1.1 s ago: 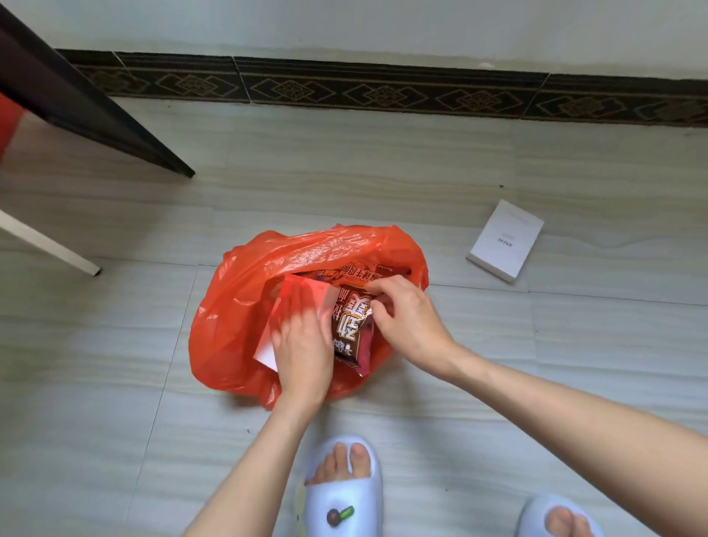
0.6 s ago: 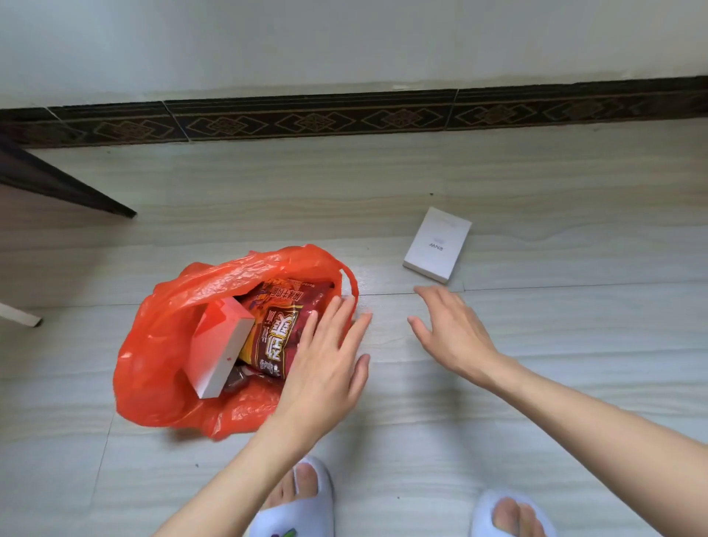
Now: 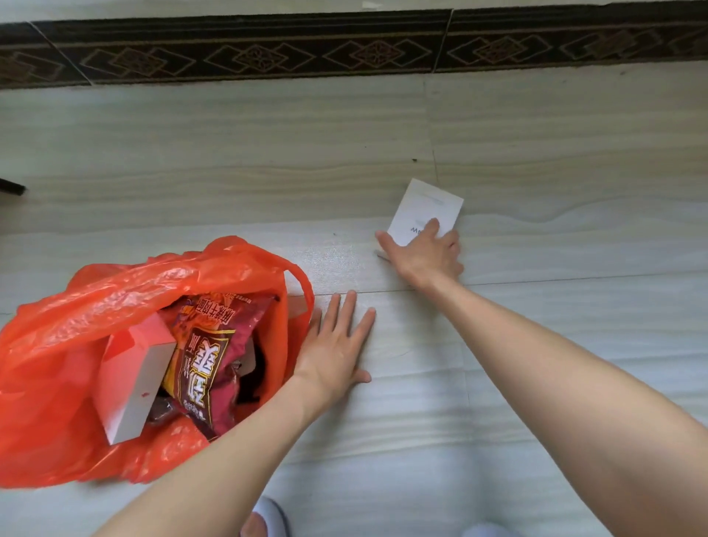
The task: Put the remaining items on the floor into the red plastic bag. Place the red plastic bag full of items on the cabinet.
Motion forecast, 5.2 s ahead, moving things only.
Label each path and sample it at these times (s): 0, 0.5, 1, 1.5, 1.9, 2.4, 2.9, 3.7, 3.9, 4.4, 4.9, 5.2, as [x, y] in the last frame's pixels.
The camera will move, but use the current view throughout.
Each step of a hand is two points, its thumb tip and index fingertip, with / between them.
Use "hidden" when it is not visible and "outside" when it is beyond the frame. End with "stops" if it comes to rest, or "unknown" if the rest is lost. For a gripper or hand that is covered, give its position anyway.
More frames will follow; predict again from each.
red plastic bag: [149, 360] [149, 360] [149, 360] [149, 360] [155, 378] [152, 390] outside hidden hidden hidden hidden hidden
white box with small logo: [424, 219] [425, 268] [165, 483] [114, 377] [114, 377] [114, 377] outside hidden hidden hidden hidden hidden
white cardboard box: [133, 376] [133, 376] [133, 376] [133, 376] [133, 376] [133, 376] [89, 344] hidden hidden hidden hidden hidden
left hand: [371, 368]/[372, 301] [367, 365]/[371, 321] [11, 536]/[39, 457] outside/[9, 386] outside outside unknown
right hand: [379, 234]/[430, 223] [414, 299]/[436, 254] outside/[209, 429] [196, 363]/[228, 344] [288, 293]/[266, 308] [330, 348]/[310, 376] unknown

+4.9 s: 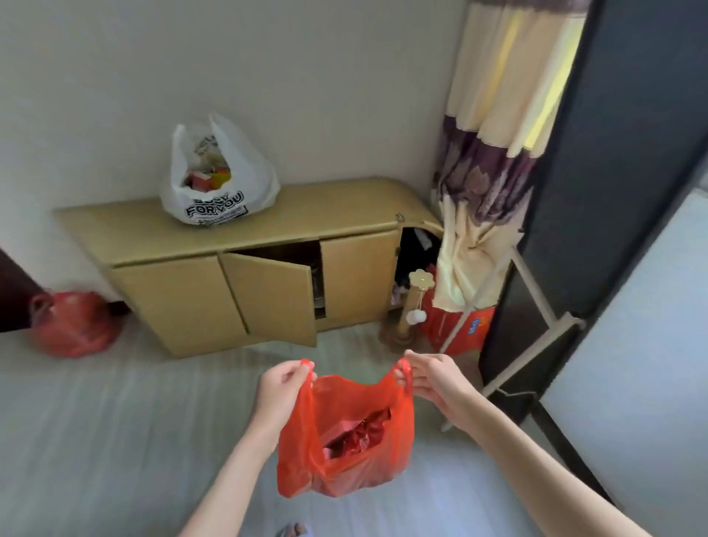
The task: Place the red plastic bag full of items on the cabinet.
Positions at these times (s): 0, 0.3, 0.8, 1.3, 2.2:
red plastic bag: [346, 434] [269, 338] [270, 197] [290, 131] [292, 126]
left hand: [309, 366]/[318, 370] [224, 300]/[230, 300] [236, 137]/[242, 136] [261, 84]/[267, 84] [276, 98]/[279, 97]
right hand: [402, 354]/[394, 367] [328, 286]/[319, 298] [305, 142]/[299, 144] [319, 81]/[313, 79] [313, 98]/[312, 99]

